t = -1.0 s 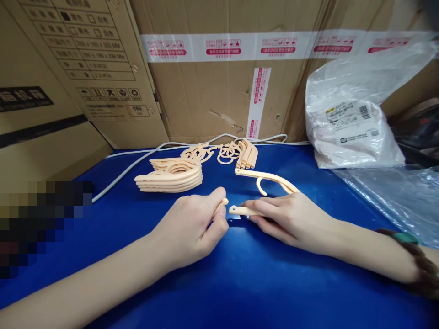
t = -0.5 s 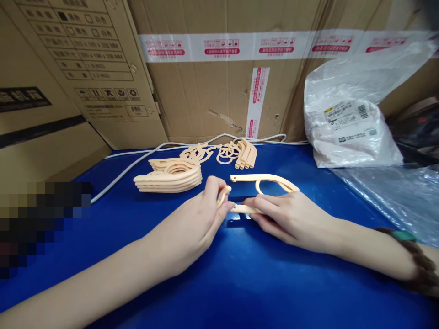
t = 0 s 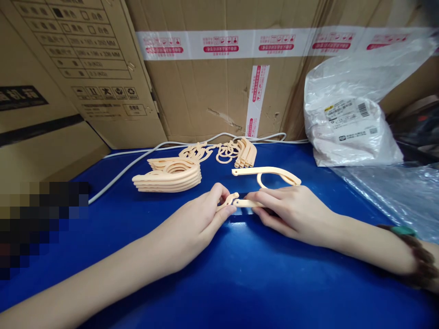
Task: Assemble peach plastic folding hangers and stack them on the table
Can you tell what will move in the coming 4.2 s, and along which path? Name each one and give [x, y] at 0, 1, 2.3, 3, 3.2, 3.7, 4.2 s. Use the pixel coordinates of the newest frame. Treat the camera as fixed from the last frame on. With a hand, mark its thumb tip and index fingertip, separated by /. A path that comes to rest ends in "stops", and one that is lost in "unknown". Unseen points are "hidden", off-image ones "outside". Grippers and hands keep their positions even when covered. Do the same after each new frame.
peach folding hanger body with hook: [276, 173] [276, 174] [272, 182] stops
small peach plastic hanger piece: [229, 199] [229, 210] [231, 219] [228, 221] [228, 222] [224, 225] [223, 225]
left hand: [236, 202]/[229, 211] [232, 215]/[219, 221] [233, 224]/[220, 227] [231, 224]/[218, 229] stops
right hand: [257, 209]/[247, 205] [254, 218]/[250, 212] [253, 224]/[245, 220] [253, 225]/[244, 220] [253, 225]/[245, 221] [253, 225]/[243, 219] [253, 224]/[240, 217]

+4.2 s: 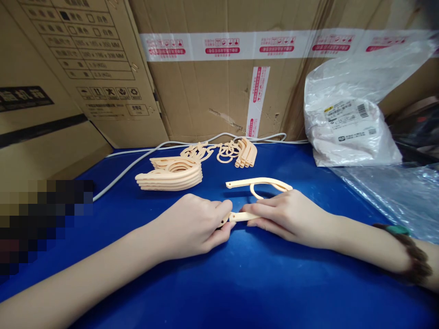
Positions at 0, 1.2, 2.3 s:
peach folding hanger body with hook: [270, 183] [268, 182] [259, 180]
right hand: [252, 221]/[240, 214] [253, 219]/[242, 213] [257, 185]/[259, 194]

